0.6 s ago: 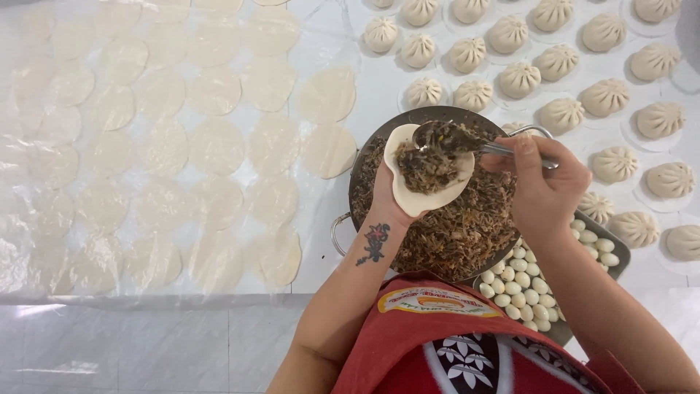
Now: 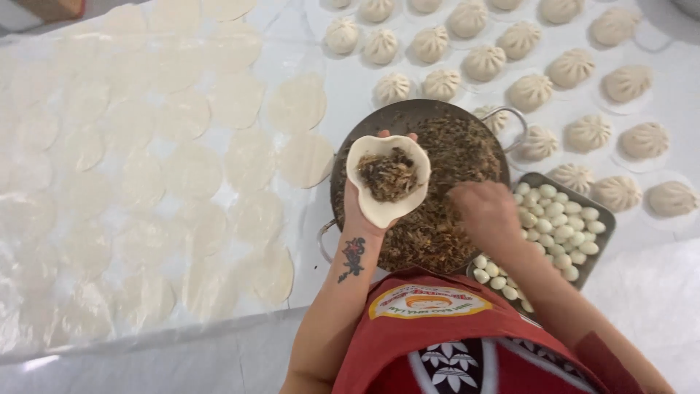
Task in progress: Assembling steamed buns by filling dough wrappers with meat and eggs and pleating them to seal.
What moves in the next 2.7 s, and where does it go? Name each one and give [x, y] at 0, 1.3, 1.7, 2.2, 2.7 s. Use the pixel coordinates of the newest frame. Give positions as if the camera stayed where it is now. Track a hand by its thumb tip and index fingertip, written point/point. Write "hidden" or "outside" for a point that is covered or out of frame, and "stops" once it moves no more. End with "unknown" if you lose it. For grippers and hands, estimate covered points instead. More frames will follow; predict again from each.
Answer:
round dough wrapper with meat filling: [388, 178] [425, 188] [429, 198] stops
peeled quail egg: hidden [426, 185] [431, 195] [434, 205] [433, 201]
left hand: [363, 148]/[384, 131] [396, 156]/[426, 143] [405, 163]/[436, 154] [405, 169]/[446, 172] [401, 169]/[425, 174]
right hand: [457, 194]/[453, 194] [432, 191]/[431, 182] [458, 178]/[460, 161] [456, 188]/[457, 179] [454, 183]/[455, 175]

